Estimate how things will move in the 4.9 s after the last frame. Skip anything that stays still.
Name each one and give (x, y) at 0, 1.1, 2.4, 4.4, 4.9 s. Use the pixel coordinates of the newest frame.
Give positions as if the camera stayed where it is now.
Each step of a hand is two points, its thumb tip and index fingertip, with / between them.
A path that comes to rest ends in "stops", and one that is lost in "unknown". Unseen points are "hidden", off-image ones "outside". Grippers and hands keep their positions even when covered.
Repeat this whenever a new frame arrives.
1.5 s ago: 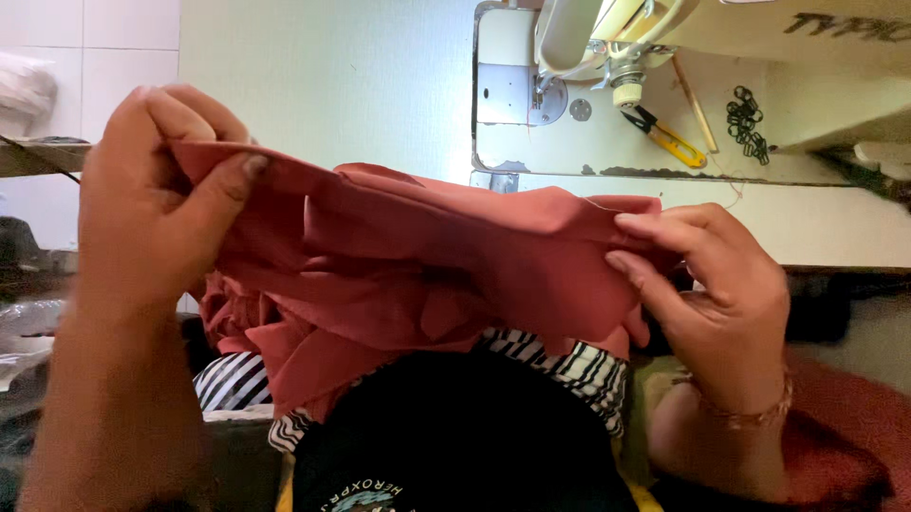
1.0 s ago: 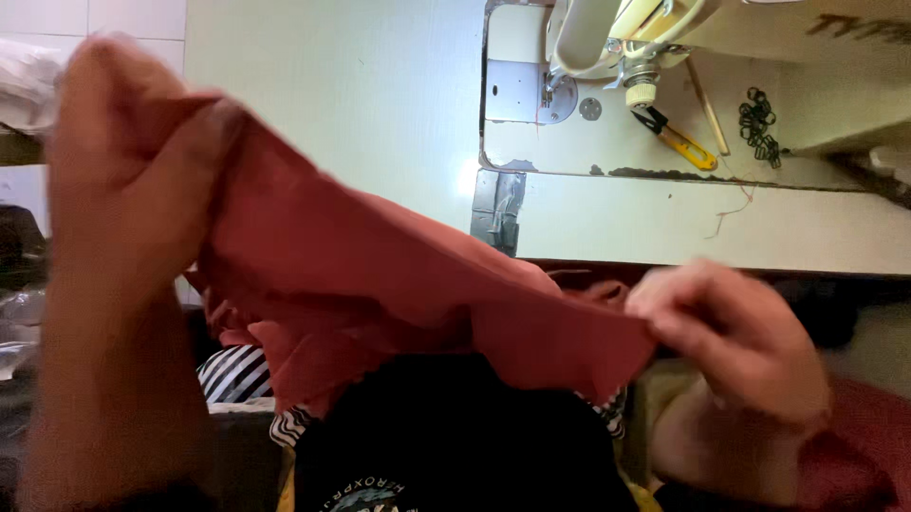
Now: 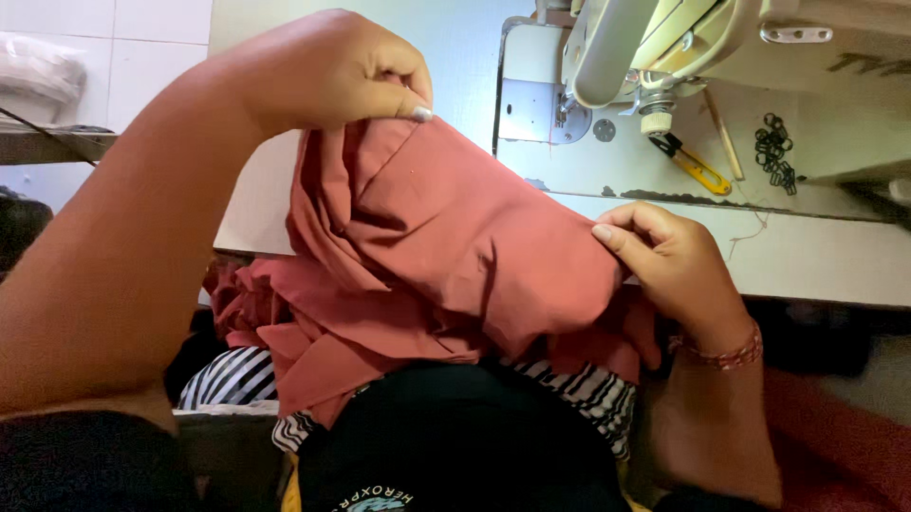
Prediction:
salmon-pink fabric garment: (441, 256) (451, 271) (448, 282) (356, 303) (444, 207)
left hand: (411, 115)/(406, 127) (414, 136)/(426, 146) (437, 203)/(439, 206) unknown
right hand: (600, 232)/(595, 240) (612, 245)/(608, 250) (612, 245)/(607, 248) (493, 368)/(476, 361) (578, 284)/(569, 262)

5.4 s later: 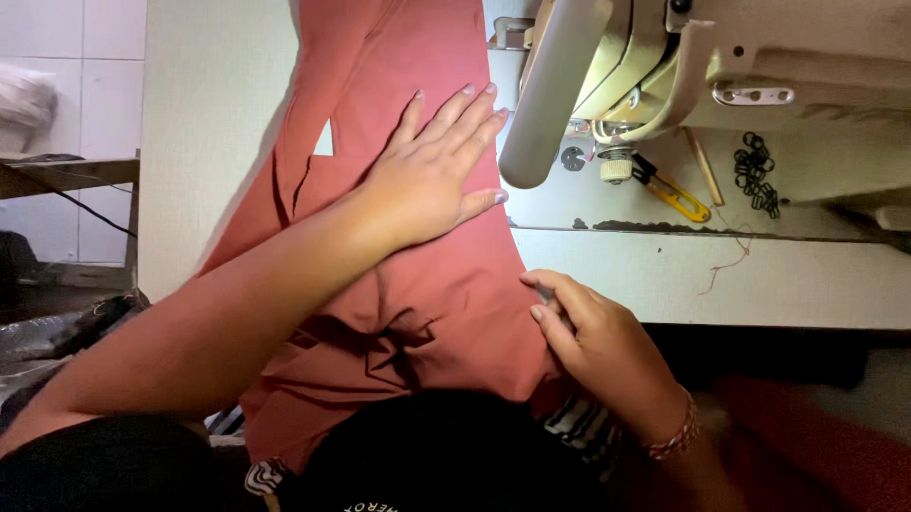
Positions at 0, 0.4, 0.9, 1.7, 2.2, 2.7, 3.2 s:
salmon-pink fabric garment: (406, 263) (411, 247) (399, 243) (392, 241) (388, 247) (396, 246) (387, 252)
left hand: (502, 194)/(503, 115) (482, 150)/(494, 140) (470, 167)/(486, 163) (470, 190)/(469, 183) (479, 191)/(478, 185) (480, 187)/(489, 175) (479, 200)/(478, 178)
right hand: (538, 313)/(524, 281) (534, 235)/(529, 223) (485, 187)/(487, 191) (483, 197)/(495, 196) (484, 206)/(487, 206) (493, 220)/(499, 198) (487, 225)/(496, 195)

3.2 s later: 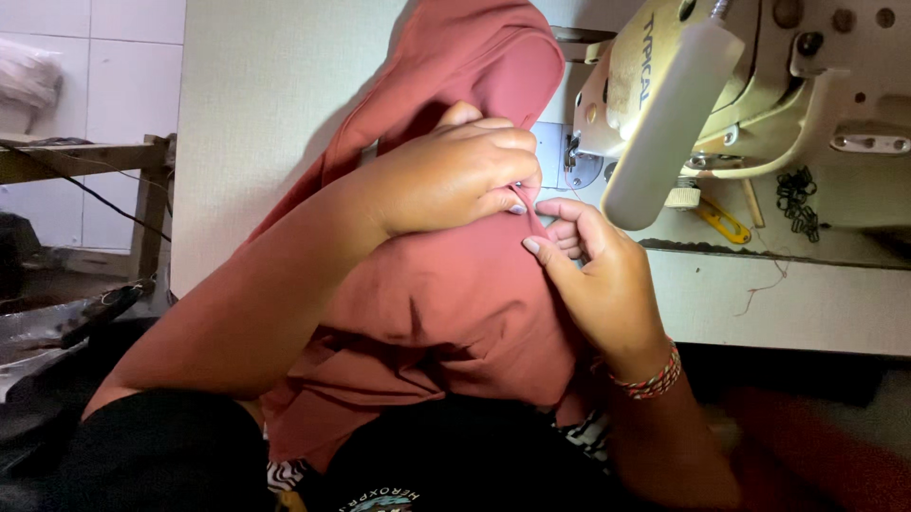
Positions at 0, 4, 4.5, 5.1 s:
salmon-pink fabric garment: (427, 263) (466, 267) (461, 270) (472, 268)
left hand: (525, 214)/(524, 192) (532, 188)/(516, 151) (560, 180)/(503, 160) (564, 176)/(532, 168)
right hand: (530, 240)/(540, 209) outside unknown

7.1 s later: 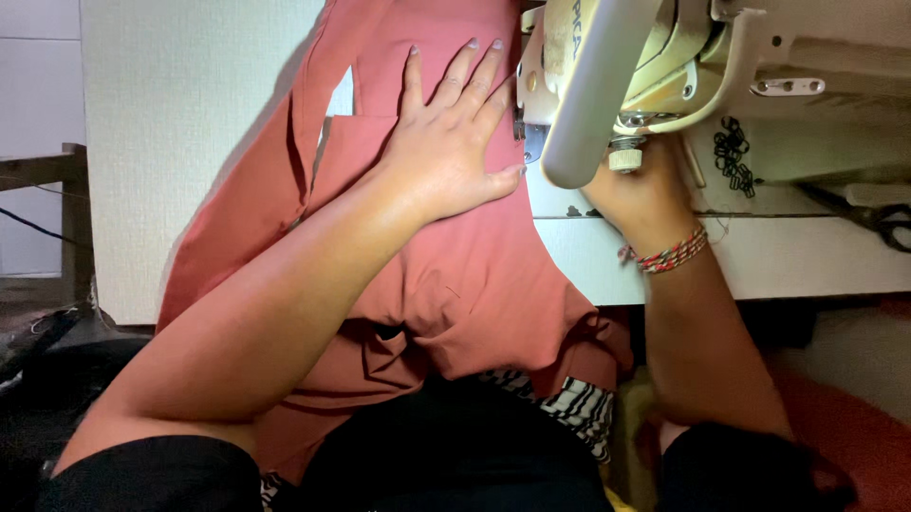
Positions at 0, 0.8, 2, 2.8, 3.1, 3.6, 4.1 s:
salmon-pink fabric garment: (434, 249) (433, 251) (438, 251) (437, 250) (434, 248) (397, 206) (367, 202)
left hand: (522, 170)/(511, 81) (524, 169)/(514, 79) (521, 174)/(515, 78) (522, 173)/(512, 80) (520, 175)/(515, 80) (516, 220)/(530, 153) (510, 223)/(516, 162)
right hand: (581, 142)/(593, 138) (571, 162)/(619, 125) (532, 152)/(531, 147) (594, 146)/(585, 137) (665, 189)/(657, 182) (888, 224)/(893, 217) (838, 240)/(896, 188)

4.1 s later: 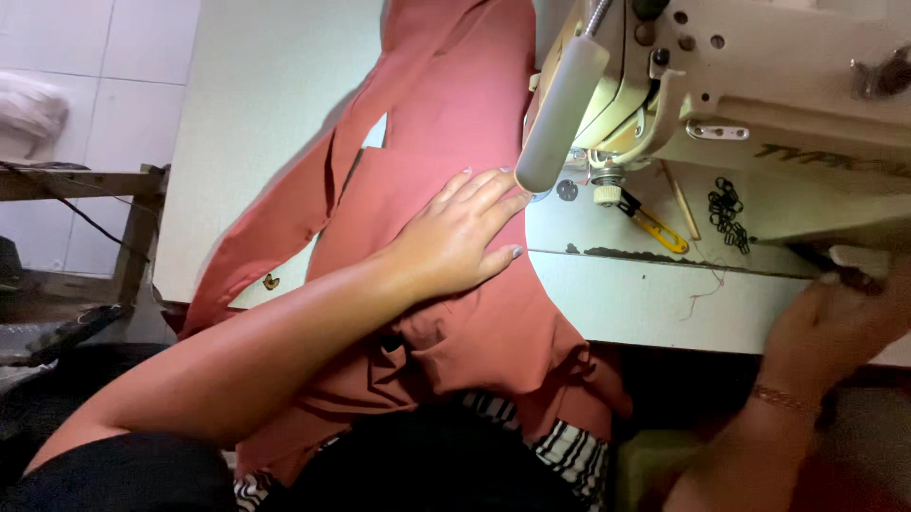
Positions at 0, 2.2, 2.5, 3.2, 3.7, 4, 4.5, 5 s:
salmon-pink fabric garment: (391, 220) (409, 224) (410, 223) (409, 223) (430, 235) (441, 238) (425, 222) (421, 218)
left hand: (516, 252)/(525, 199) (524, 252)/(529, 202) (524, 249)/(531, 200) (519, 247)/(531, 194) (492, 253)/(490, 201) (437, 234)/(436, 184) (468, 225)/(488, 187) (516, 259)/(529, 225)

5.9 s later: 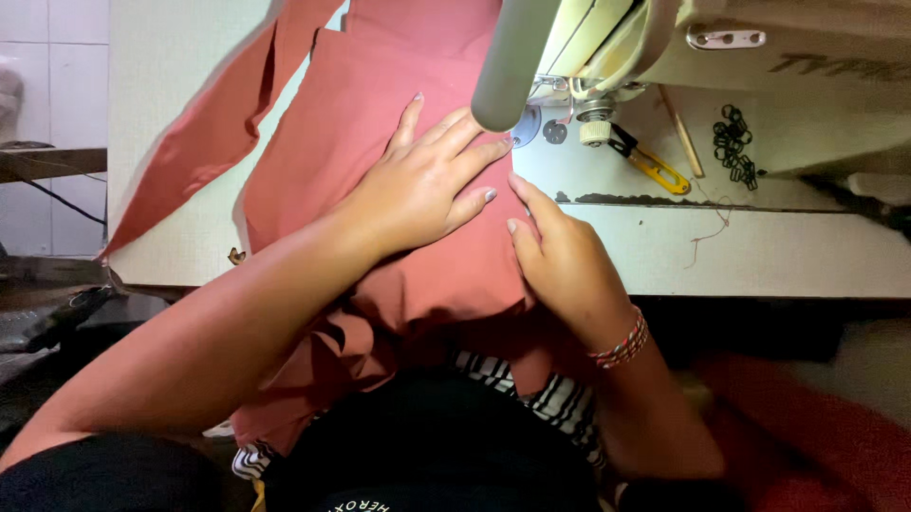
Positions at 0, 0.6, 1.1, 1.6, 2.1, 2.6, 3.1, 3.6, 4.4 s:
left hand: (486, 194)/(503, 150) (408, 201)/(400, 139) (429, 179)/(435, 138) (492, 259)/(495, 257) (467, 216)/(471, 199) (473, 234)/(485, 223) (494, 245)/(497, 243) (479, 253)/(484, 231) (498, 249)/(500, 229)
right hand: (515, 223)/(513, 176) (548, 231)/(542, 226) (507, 247)/(508, 253) (532, 237)/(524, 255) (486, 224)/(484, 204) (539, 198)/(533, 198) (517, 220)/(538, 203) (538, 232)/(550, 208) (560, 217)/(558, 206)

